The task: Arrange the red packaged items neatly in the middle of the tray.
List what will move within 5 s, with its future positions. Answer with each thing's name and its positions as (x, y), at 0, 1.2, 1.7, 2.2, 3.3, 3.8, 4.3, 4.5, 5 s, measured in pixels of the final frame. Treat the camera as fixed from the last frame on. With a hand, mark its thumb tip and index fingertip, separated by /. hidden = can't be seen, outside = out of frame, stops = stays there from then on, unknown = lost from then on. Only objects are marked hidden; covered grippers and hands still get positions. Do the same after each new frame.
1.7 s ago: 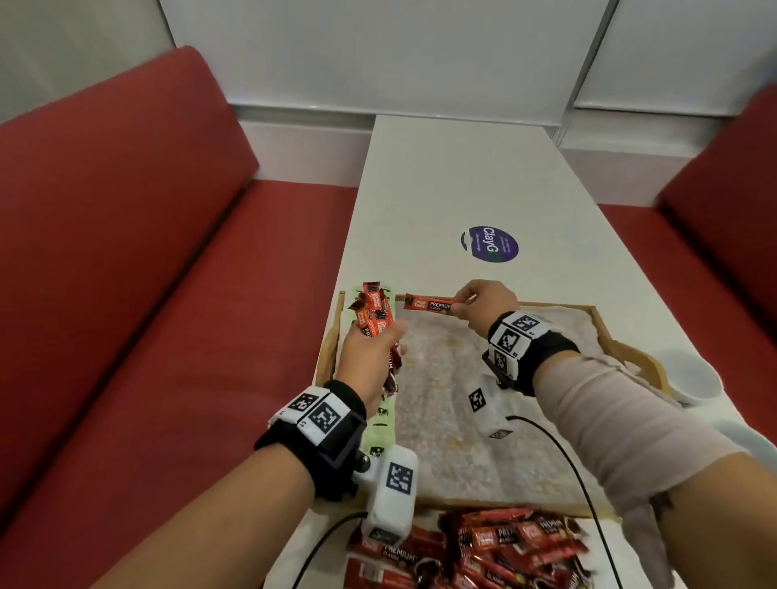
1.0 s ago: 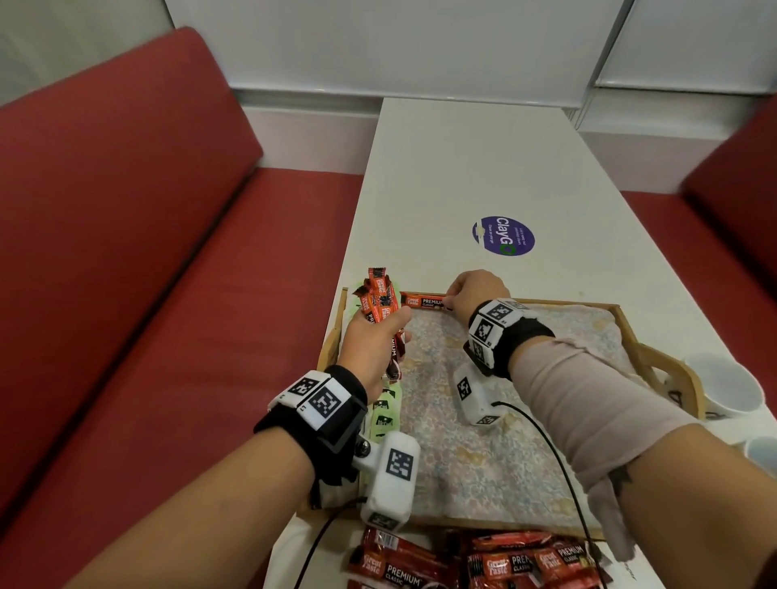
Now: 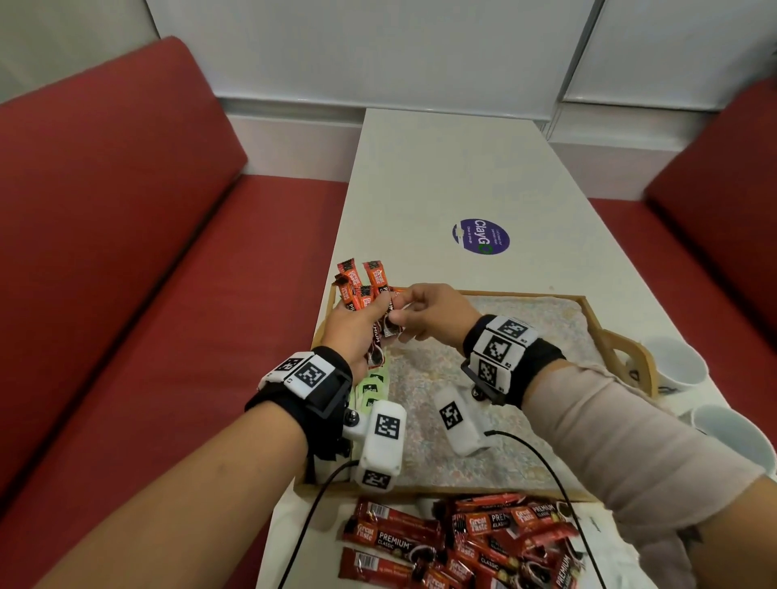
bunch of red coffee sachets: (362, 293) (351, 295) (350, 296) (356, 291) (346, 287) (346, 286) (354, 290) (357, 288) (353, 294)
red coffee sachet: (379, 285) (409, 302) (406, 300) hidden (404, 295) stops
red coffee sachet: hidden hidden hidden (375, 319) (415, 306) (409, 306) stops
red coffee sachet: hidden hidden hidden hidden hidden hidden (360, 281) (363, 277) (394, 268)
left hand: (386, 293)/(391, 294) (383, 292)/(374, 289) (373, 283)/(377, 295) (376, 272)/(385, 290) (367, 280)/(367, 284) (368, 280)/(369, 283) (362, 282)/(372, 290) (367, 281)/(378, 286) (370, 278)/(378, 279)
right hand: (387, 318)/(394, 311) (427, 302)/(429, 292) (410, 293)/(424, 282) (370, 336)/(383, 331) (443, 310)/(440, 306) (434, 305)/(435, 300) (412, 302)/(431, 291) (384, 286)/(400, 294) (403, 288)/(408, 288)

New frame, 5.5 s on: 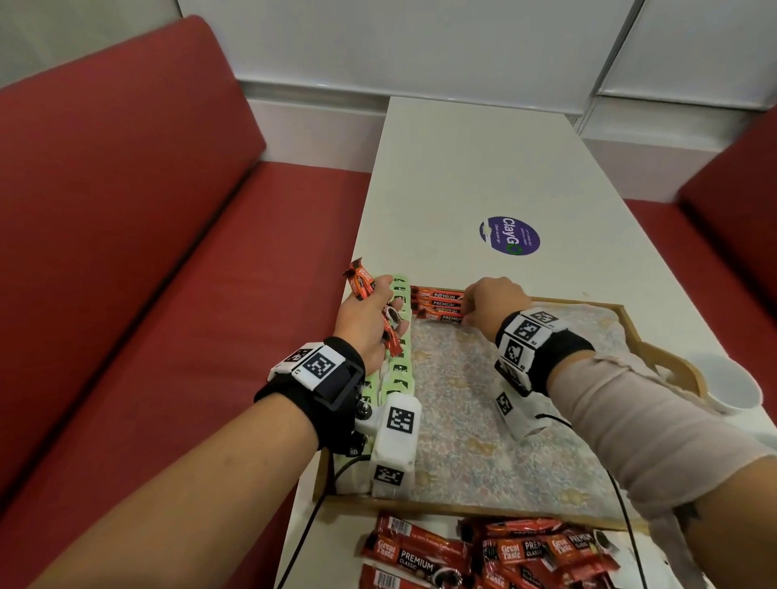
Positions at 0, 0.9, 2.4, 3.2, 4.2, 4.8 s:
bunch of red coffee sachets: (370, 294) (382, 297) (374, 305) (390, 312) (386, 306) hidden
red coffee sachet: hidden hidden hidden hidden (431, 316) (442, 332)
left hand: (388, 281)/(397, 277) (401, 280)/(406, 282) (396, 282)/(399, 283) (385, 282)/(403, 286) (413, 300)/(424, 300) (394, 282)/(399, 284)
right hand: (466, 319)/(464, 312) (447, 306)/(457, 297) (466, 324)/(465, 319) (424, 323)/(434, 312) (442, 320)/(445, 326) (470, 331)/(469, 327)

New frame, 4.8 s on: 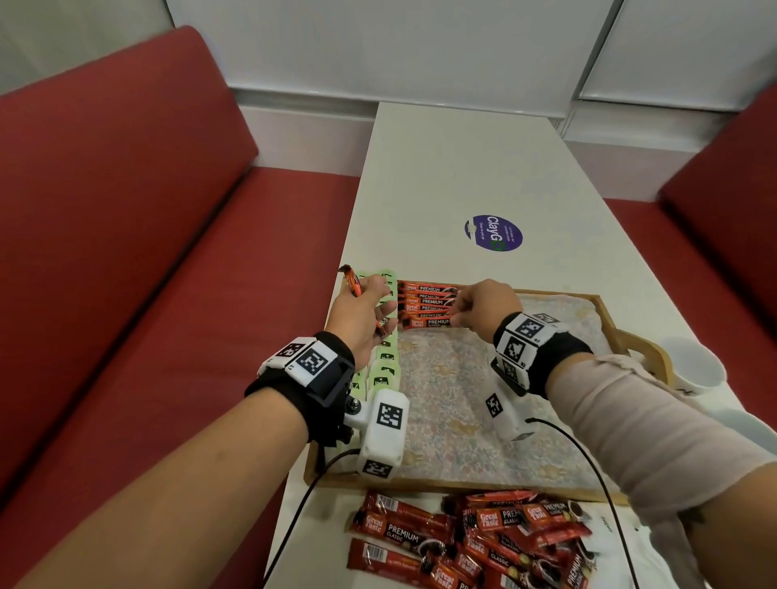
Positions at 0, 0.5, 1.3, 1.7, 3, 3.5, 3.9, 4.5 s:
red coffee sachet: (356, 285) (358, 291) (379, 304) (392, 300) (422, 331) (420, 330) (422, 330) (426, 327)
left hand: (379, 274)/(384, 277) (379, 275)/(384, 280) (372, 273)/(391, 291) (394, 278)/(403, 284) (375, 298)/(376, 275) (380, 298)/(381, 277) (393, 309)/(396, 296) (371, 447)/(382, 418)
right hand: (453, 321)/(453, 318) (443, 324)/(448, 321) (432, 294)/(440, 292) (392, 324)/(405, 325) (441, 331)/(442, 330) (439, 325)/(450, 319) (434, 325)/(451, 319) (390, 527)/(416, 497)

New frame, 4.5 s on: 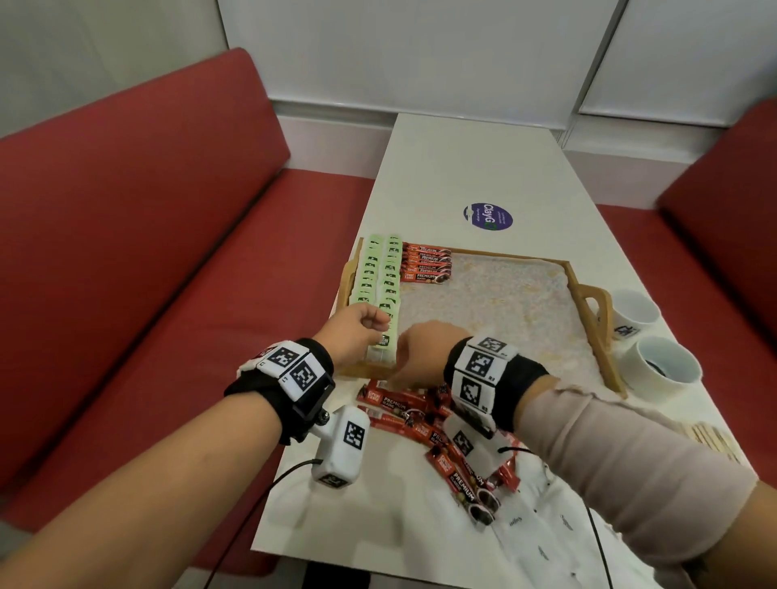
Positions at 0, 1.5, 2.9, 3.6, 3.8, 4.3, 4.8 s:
small bunch of red coffee sachets: hidden (374, 336) (373, 265) (374, 256) stops
red coffee sachet: hidden hidden (408, 257) (423, 282) stops
left hand: (374, 336)/(384, 321) (410, 340)/(397, 333) (385, 244)/(392, 244) (384, 238)/(388, 239) (385, 238)/(387, 239) (383, 240)/(387, 246) (375, 233)/(392, 245)
right hand: (385, 382)/(405, 369) (373, 356)/(375, 346) (419, 275)/(424, 268) (444, 283)/(441, 279) (441, 283)/(440, 279) (440, 279)/(439, 277) (391, 246)/(400, 272)

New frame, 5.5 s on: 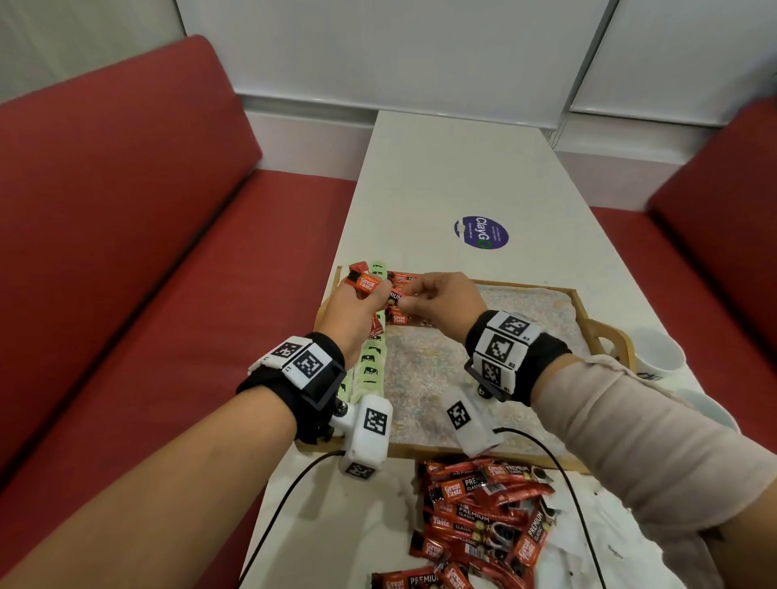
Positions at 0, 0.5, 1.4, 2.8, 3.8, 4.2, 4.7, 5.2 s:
red coffee sachet: (380, 290) (414, 315) (411, 326) stops
red coffee sachet: hidden (351, 298) (366, 298) (411, 331) stops
left hand: (394, 277)/(391, 277) (355, 263)/(361, 267) (360, 270)/(378, 271) (376, 303)/(380, 296) (403, 325)/(408, 324) (410, 331)/(414, 332) (426, 421)/(431, 412) (431, 563)/(430, 520)
right hand: (397, 303)/(400, 300) (433, 315)/(440, 313) (428, 323)/(441, 317) (436, 328)/(437, 329) (428, 325)/(440, 322) (428, 328)/(435, 318) (451, 405)/(460, 394) outside/(467, 556)

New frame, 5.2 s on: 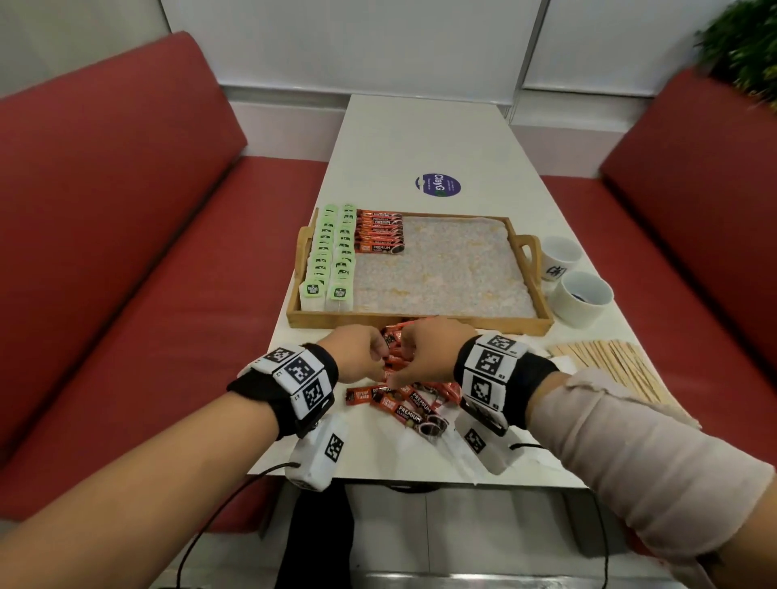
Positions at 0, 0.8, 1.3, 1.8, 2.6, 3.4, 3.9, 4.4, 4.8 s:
handful of red coffee sachets: (395, 362) (392, 389) (378, 369) (384, 321) (388, 277) (378, 263) (338, 211) stops
left hand: (385, 373)/(385, 353) (370, 394)/(376, 377) (357, 372)/(364, 349) (368, 323)/(355, 305) (377, 261)/(399, 269) (386, 248)/(397, 254) (338, 197)/(346, 201) (331, 196)/(338, 197) (337, 200)/(344, 201)
right hand: (385, 382)/(406, 358) (399, 418)/(417, 388) (389, 381)/(402, 377) (384, 335)/(393, 335) (377, 264)/(379, 270) (384, 258)/(387, 246) (406, 245)/(401, 242) stops

